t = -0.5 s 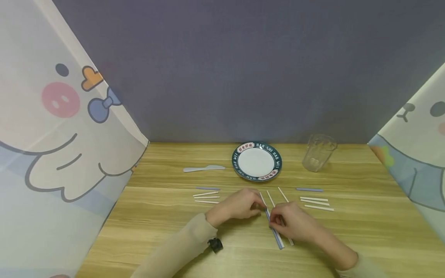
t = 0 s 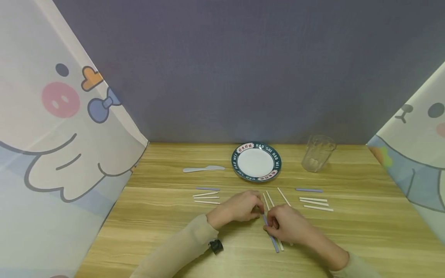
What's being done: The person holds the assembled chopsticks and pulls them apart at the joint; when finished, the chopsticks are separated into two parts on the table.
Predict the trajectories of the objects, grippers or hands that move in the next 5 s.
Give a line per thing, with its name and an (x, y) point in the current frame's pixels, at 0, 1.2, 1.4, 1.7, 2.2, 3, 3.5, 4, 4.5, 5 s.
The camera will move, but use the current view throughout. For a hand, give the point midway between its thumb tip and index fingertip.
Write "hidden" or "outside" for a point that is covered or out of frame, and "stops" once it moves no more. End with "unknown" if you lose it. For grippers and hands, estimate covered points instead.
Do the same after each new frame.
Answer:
blue chopstick tip half: (264, 215) (249, 194) (249, 192) (249, 190) (232, 187) (212, 189) (209, 204) (209, 213) (207, 208) (206, 208)
blue chopstick handle half: (273, 239) (271, 196) (271, 194) (271, 192) (293, 185) (308, 191) (316, 208) (318, 215) stops
left hand: (262, 219) (258, 199) (258, 197) (256, 195) (238, 190) (216, 194) (212, 211) (210, 217) (210, 213) (235, 209)
right hand: (270, 233) (266, 202) (265, 200) (268, 197) (286, 190) (308, 196) (315, 213) (317, 220) (315, 220) (293, 215)

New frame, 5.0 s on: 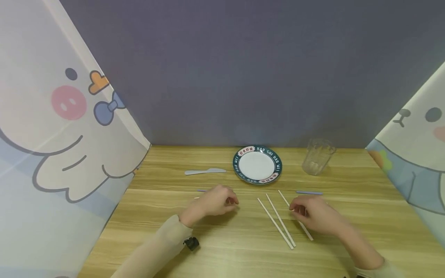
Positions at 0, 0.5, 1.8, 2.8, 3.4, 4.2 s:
white chopstick tip half: (266, 210) (266, 210) (262, 191) (232, 176) (223, 184) (212, 199)
white chopstick handle half: (284, 236) (283, 235) (282, 192) (313, 174) (318, 187) (318, 204)
left hand: (236, 210) (265, 211) (270, 198) (241, 181) (229, 185) (215, 205)
right hand: (294, 216) (279, 223) (272, 199) (308, 180) (316, 190) (321, 209)

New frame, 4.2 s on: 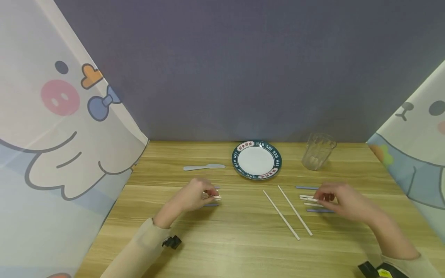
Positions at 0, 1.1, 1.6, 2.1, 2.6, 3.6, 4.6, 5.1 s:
white chopstick tip half: (211, 196) (210, 209) (209, 205) (206, 204) (202, 203) stops
white chopstick handle half: (318, 201) (320, 215) stops
white chopstick tip half: (272, 202) (272, 202) (272, 202) (272, 202) (272, 202) (261, 201) (257, 185) (256, 184)
white chopstick handle half: (290, 227) (290, 227) (290, 227) (290, 227) (290, 227) (283, 204) (278, 186) (277, 185)
left hand: (214, 202) (212, 216) (211, 211) (228, 207) (256, 213) (268, 208) (266, 190) (264, 189)
right hand: (321, 206) (321, 222) (318, 220) (305, 216) (288, 220) (280, 208) (273, 193) (273, 192)

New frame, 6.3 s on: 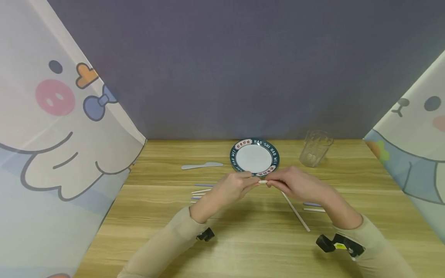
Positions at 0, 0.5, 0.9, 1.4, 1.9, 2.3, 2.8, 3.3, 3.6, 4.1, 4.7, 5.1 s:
white chopstick tip half: (252, 182) (238, 174) (212, 180) (207, 194) (208, 208) (207, 209) (207, 207) (202, 207) (202, 207) (202, 207) (202, 207) hidden
white chopstick handle half: (274, 182) (301, 178) (322, 175) (320, 196) (321, 213) (323, 215) (321, 214) (315, 212) stops
white chopstick tip half: (286, 197) (286, 197) (286, 197) (286, 197) (286, 197) (286, 197) (286, 197) (286, 197) (286, 197) (284, 195) (282, 198) (273, 187)
white chopstick handle half: (301, 219) (301, 219) (301, 219) (301, 219) (301, 219) (301, 219) (301, 219) (301, 219) (301, 219) (301, 219) (301, 214) (294, 193)
left hand: (260, 186) (245, 178) (218, 182) (211, 199) (209, 213) (208, 214) (208, 212) (236, 198) (259, 200) (290, 202) (288, 206) (277, 192)

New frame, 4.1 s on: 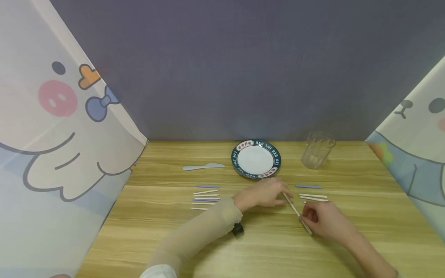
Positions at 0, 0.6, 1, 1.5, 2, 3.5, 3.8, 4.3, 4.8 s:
white chopstick tip half: (286, 197) (284, 200) (275, 189) (257, 180) (253, 185) stops
white chopstick handle half: (303, 222) (304, 217) (297, 196) (278, 182) (274, 186) stops
left hand: (292, 204) (289, 208) (279, 194) (263, 185) (256, 190) stops
right hand: (306, 223) (305, 221) (294, 200) (273, 189) (273, 193) stops

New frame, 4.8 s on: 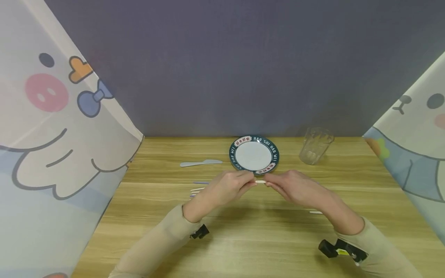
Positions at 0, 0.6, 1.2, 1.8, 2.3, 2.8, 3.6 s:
white chopstick tip half: (250, 182) (253, 183) (253, 183) (252, 183) (251, 183) (240, 177) (204, 200)
white chopstick handle half: (272, 183) (274, 183) (274, 184) (274, 184) (273, 184) (283, 172) (316, 194)
left hand: (254, 188) (256, 187) (257, 188) (256, 188) (255, 189) (243, 182) (208, 204)
right hand: (271, 191) (271, 190) (273, 191) (273, 192) (274, 192) (284, 181) (317, 199)

